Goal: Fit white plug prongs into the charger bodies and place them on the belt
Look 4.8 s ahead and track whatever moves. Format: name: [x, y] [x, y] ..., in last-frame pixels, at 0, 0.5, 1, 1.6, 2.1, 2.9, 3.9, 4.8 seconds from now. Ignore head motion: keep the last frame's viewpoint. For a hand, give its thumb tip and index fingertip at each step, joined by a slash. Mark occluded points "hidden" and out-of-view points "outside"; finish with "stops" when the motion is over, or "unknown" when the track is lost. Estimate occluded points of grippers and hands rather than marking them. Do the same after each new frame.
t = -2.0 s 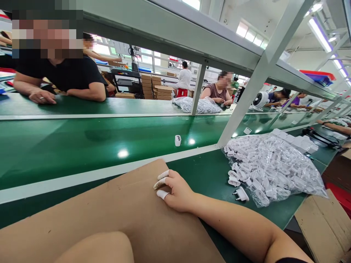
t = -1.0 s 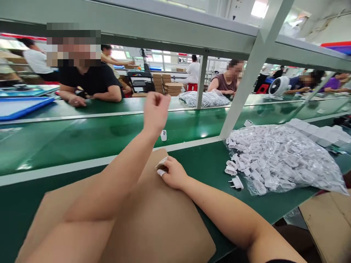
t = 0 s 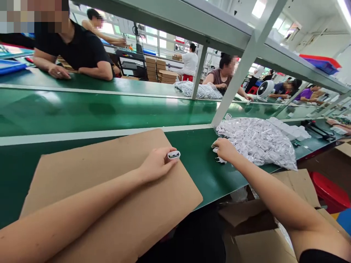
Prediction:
white charger body: [173, 155] [166, 154] [166, 152] [169, 147] [169, 148] [164, 149] [163, 149] [161, 151]
white two-prong plug cap: [216, 150] [181, 136] [182, 151] [186, 160] [186, 142] [174, 149] [174, 150] [178, 146]
left hand: [176, 159]/[177, 152] [174, 161]/[174, 157] [172, 161]/[175, 156] [174, 160]/[175, 157] [174, 161]/[175, 158] [175, 159]/[177, 154] [175, 159]/[175, 155] [174, 166]/[174, 154]
right hand: [217, 149]/[212, 148] [183, 134]/[177, 129] [179, 148]/[176, 144] [190, 167]/[177, 147] [188, 134]/[182, 137] [170, 151]/[170, 146] [174, 151]/[170, 146] [176, 148]/[175, 142]

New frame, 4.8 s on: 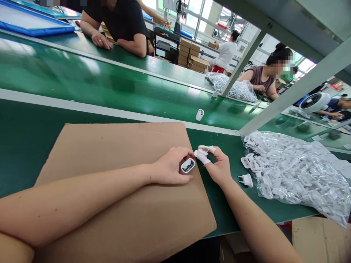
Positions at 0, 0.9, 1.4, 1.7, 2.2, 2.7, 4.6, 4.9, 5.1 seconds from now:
white charger body: [188, 166] [189, 161] [187, 161] [187, 160] [187, 161] [186, 160] [145, 101] stops
white two-prong plug cap: [201, 153] [200, 153] [192, 157] [194, 158] [192, 158] [191, 158] [142, 94] stops
white charger body: [200, 115] [200, 115] [200, 115] [200, 115] [200, 115] [200, 115] hidden [123, 81] [178, 129]
left hand: [192, 177]/[194, 161] [193, 170]/[186, 162] [195, 168]/[182, 161] [196, 169]/[183, 161] [194, 169]/[183, 161] [194, 169]/[185, 162] [124, 97]/[105, 89] [132, 86]/[124, 74] [183, 131]/[184, 122]
right hand: [198, 155]/[199, 148] [198, 154]/[199, 148] [192, 159]/[189, 152] [193, 159]/[190, 152] [192, 161]/[188, 157] [190, 161]/[188, 158] [181, 157]/[188, 142] [182, 156]/[186, 144] [206, 152]/[206, 143]

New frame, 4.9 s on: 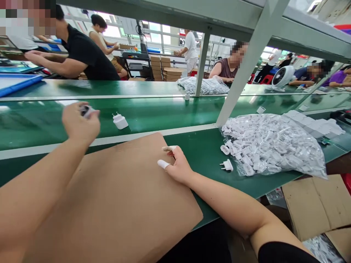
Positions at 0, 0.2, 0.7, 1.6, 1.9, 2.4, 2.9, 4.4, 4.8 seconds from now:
white charger body: [87, 112] [144, 139] [150, 159] [147, 157] stops
white two-prong plug cap: [225, 150] [225, 150] [210, 145] [174, 146] [169, 145] [164, 152] stops
left hand: [98, 114]/[88, 105] [152, 139]/[153, 131] [162, 163]/[163, 154] [161, 161]/[162, 157] [163, 164]/[165, 157] stops
right hand: [159, 162]/[162, 150] [183, 151]/[181, 143] [212, 148]/[208, 146] [170, 151]/[175, 142] [168, 145]/[173, 139] [163, 154]/[169, 147] [160, 156]/[166, 147] stops

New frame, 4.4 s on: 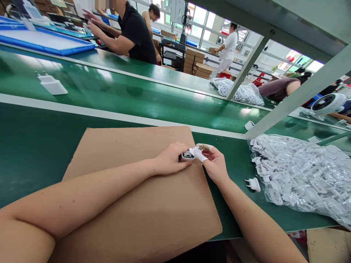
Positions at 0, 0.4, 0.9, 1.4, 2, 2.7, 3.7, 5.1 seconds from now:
white charger body: [188, 156] [188, 155] [188, 155] [185, 157] [185, 156] [186, 155] [186, 156] [187, 115]
white two-prong plug cap: [195, 151] [195, 151] [196, 151] [194, 152] [195, 151] [191, 152] [191, 154] [190, 113]
left hand: [191, 161]/[191, 158] [190, 161]/[193, 156] [191, 162]/[193, 155] [191, 162]/[193, 157] [191, 163]/[192, 157] [193, 162]/[190, 159] [192, 164]/[190, 160] [197, 121]/[193, 116]
right hand: [193, 153]/[196, 146] [193, 154]/[195, 147] [194, 155]/[195, 147] [193, 154]/[196, 149] [197, 151]/[199, 147] [192, 152]/[189, 148] [193, 151]/[190, 149] [197, 148]/[198, 141]

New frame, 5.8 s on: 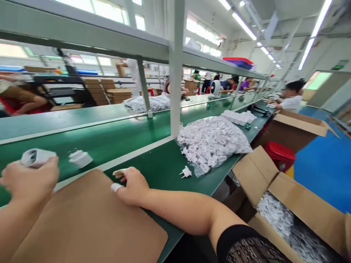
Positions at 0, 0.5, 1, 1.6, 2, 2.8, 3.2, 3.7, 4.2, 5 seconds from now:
white charger body: [54, 169] [76, 211] [50, 217] [60, 204] [76, 197] [83, 196] [84, 195] [85, 198] [88, 197] [90, 196]
white two-prong plug cap: [186, 172] [177, 172] [166, 171] [106, 174] [98, 179] [91, 181] [95, 179] [88, 191] [91, 192] [97, 186]
right hand: [112, 188]/[113, 175] [156, 173]/[150, 167] [166, 174]/[163, 164] [106, 170]/[120, 166] [103, 178]/[114, 168] [101, 179]/[113, 169] [108, 174]/[114, 167] [105, 188]/[102, 185] [113, 187]/[106, 188] [116, 184]/[109, 175]

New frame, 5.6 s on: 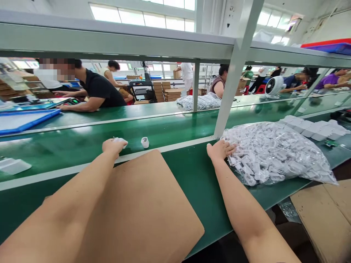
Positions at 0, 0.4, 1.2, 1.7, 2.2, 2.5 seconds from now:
white charger body: [122, 143] [93, 148] stops
white two-prong plug cap: [116, 140] [109, 141] [87, 144] stops
white charger body: [145, 142] [145, 142] [134, 145] [151, 146] [147, 147] [147, 147]
left hand: [129, 142]/[123, 142] [131, 140]/[118, 135] [138, 145]/[135, 143] [165, 147]/[168, 146] [165, 149]/[164, 146] [162, 153]/[164, 147]
right hand: [210, 145]/[221, 142] [207, 145]/[219, 142] [207, 147]/[219, 142] [206, 146]/[217, 143] [229, 149]/[237, 144] [238, 161]/[239, 156]

